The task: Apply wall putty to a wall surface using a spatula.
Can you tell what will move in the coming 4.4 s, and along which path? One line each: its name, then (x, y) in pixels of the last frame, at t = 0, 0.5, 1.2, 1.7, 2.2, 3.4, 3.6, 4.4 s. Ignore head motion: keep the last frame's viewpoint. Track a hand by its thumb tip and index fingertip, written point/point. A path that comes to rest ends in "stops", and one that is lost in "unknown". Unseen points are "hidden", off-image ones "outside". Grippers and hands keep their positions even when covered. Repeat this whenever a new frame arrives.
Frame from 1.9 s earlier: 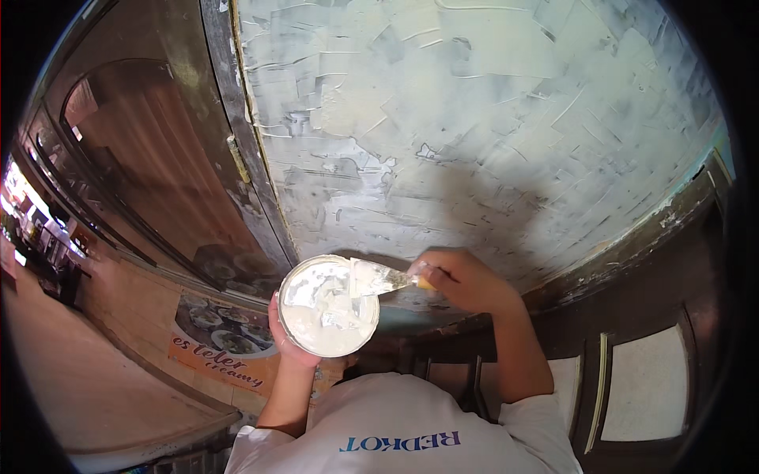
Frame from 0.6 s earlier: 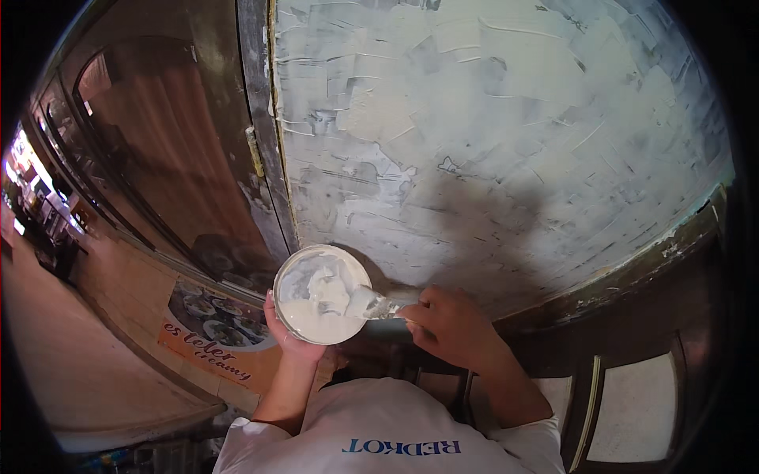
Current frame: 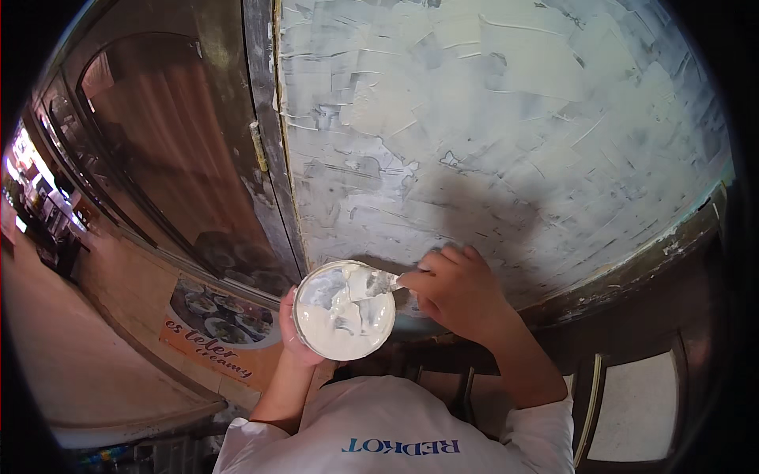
round white tub of putty: (344, 310) (346, 305) (357, 297) (353, 302) (352, 298) (354, 308) (348, 306) (343, 299)
yellow-handled metal putty spatula: (384, 282) (403, 288) (418, 286) (386, 319) (360, 315) (381, 303) (380, 292) (381, 292)
left hand: (289, 287)/(331, 270) (294, 281)/(333, 267) (309, 275)/(349, 260) (308, 287)/(337, 270) (302, 291)/(332, 273) (306, 291)/(342, 276) (300, 291)/(335, 273) (293, 286)/(326, 267)
right hand: (428, 293)/(415, 286) (442, 290)/(428, 279) (457, 288)/(442, 279) (419, 329)/(409, 321) (386, 338)/(378, 321) (406, 318)/(401, 302) stops

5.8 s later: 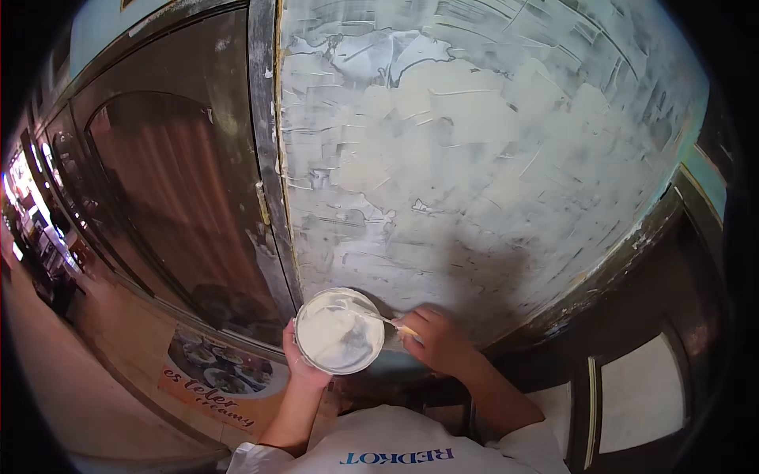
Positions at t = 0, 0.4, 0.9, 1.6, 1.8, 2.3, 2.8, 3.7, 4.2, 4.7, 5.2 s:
round white tub of putty: (339, 331) (336, 329) (329, 327) (324, 334) (324, 333) (327, 332) (336, 332) (330, 330) (313, 344) (320, 342) (326, 342)
yellow-handled metal putty spatula: (382, 319) (375, 318) (360, 169) (389, 64) (357, 59) (437, 71) (403, 69) (373, 258) (388, 292) (396, 292) (395, 324)
left hand: (291, 320)/(322, 302) (288, 320)/(318, 300) (280, 323)/(309, 300) (277, 330)/(305, 310) (278, 326)/(306, 307) (282, 323)/(311, 304) (290, 323)/(318, 304) (280, 323)/(310, 302) (262, 336)/(291, 314) (270, 333)/(299, 315) (276, 333)/(308, 314)
right hand: (405, 337)/(400, 324) (409, 329)/(400, 321) (413, 204)/(393, 187) (449, 104)/(433, 80) (426, 92)/(395, 68) (496, 102)/(478, 85) (460, 99)/(448, 86) (428, 275)/(417, 262) (427, 299)/(412, 291) (426, 296)/(417, 286) (419, 317)/(420, 315)

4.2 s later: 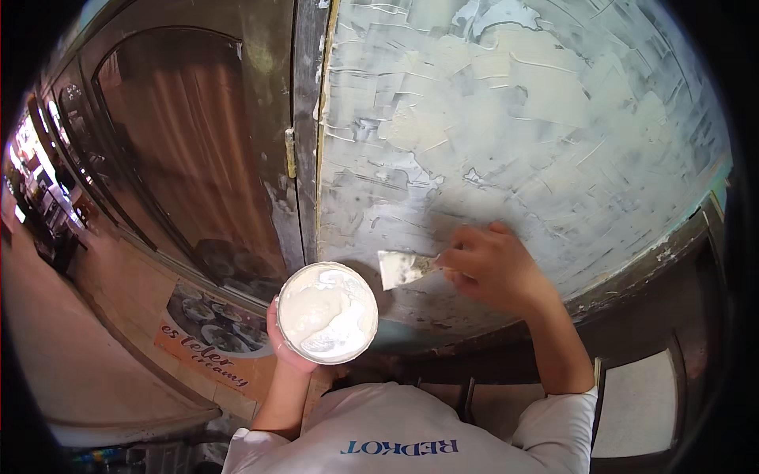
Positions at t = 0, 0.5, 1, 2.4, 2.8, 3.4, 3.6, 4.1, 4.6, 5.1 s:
round white tub of putty: (327, 313) (335, 311) (343, 311) (355, 270) (357, 275) (359, 279) (354, 281) (356, 286) (362, 286) (368, 288)
yellow-handled metal putty spatula: (420, 265) (428, 266) (423, 301) (427, 203) (515, 37) (516, 31) (600, 92) (578, 89) (570, 47) (555, 78)
left hand: (273, 300)/(306, 278) (282, 298)/(316, 279) (289, 298)/(326, 279) (296, 255)/(332, 232) (302, 261)/(339, 240) (306, 265)/(341, 244) (301, 267)/(336, 247) (305, 272)/(339, 252) (309, 271)/(343, 253) (318, 270)/(352, 254)
right hand: (460, 277)/(446, 267) (459, 274)/(451, 263) (450, 295)/(448, 293) (473, 225)/(472, 228) (562, 86)/(561, 59) (559, 76)/(556, 52) (626, 131)/(632, 111) (607, 131)/(610, 111) (601, 89)/(602, 75) (588, 125)/(592, 102)

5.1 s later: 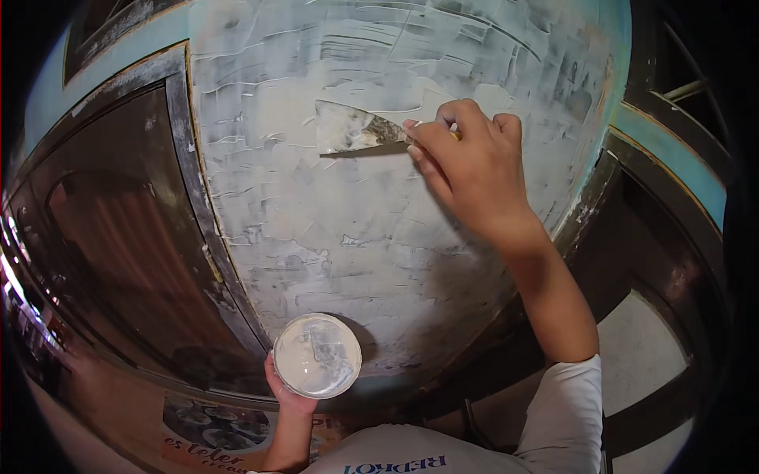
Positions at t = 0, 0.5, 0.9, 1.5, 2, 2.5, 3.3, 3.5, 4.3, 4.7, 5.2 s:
round white tub of putty: (317, 355) (308, 357) (303, 363) (310, 361) (297, 362) (294, 367) (301, 366) (312, 363) (317, 392) (324, 398) (329, 400)
yellow-handled metal putty spatula: (379, 130) (402, 140) (454, 145) (305, 145) (521, 114) (497, 93) (545, 169) (496, 236) (354, 360) (389, 338) (384, 352)
left hand: (269, 352)/(293, 331) (261, 355)/(285, 333) (257, 362)/(280, 340) (262, 357)/(288, 334) (250, 360)/(273, 338) (247, 365)/(270, 342) (255, 363)/(279, 342) (265, 357)/(291, 336) (267, 395)/(288, 370) (276, 403)/(298, 376) (282, 409)/(301, 381)
right hand: (426, 153)/(421, 132) (446, 160)/(438, 142) (484, 170)/(484, 152) (352, 157)/(337, 143) (545, 146)/(549, 125) (528, 118)/(528, 101) (559, 197)/(564, 179) (514, 256)/(521, 245) (384, 350)/(380, 350) (411, 335)/(404, 332) (410, 347)/(400, 340)

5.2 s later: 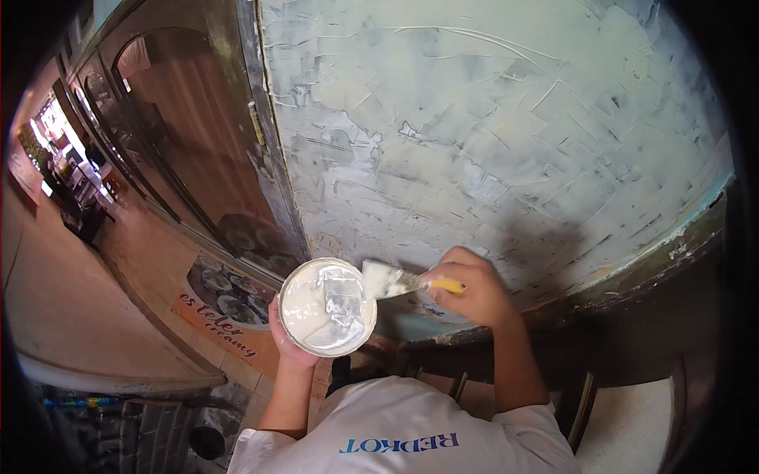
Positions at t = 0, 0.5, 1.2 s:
round white tub of putty: (327, 307) (316, 297) (328, 287)
yellow-handled metal putty spatula: (406, 282) (393, 300) (360, 259)
left hand: (276, 296)/(308, 275) (264, 299)/(289, 272) (272, 283)/(308, 260)
right hand: (436, 292)/(429, 277) (424, 310)/(416, 296) (395, 277)/(397, 267)

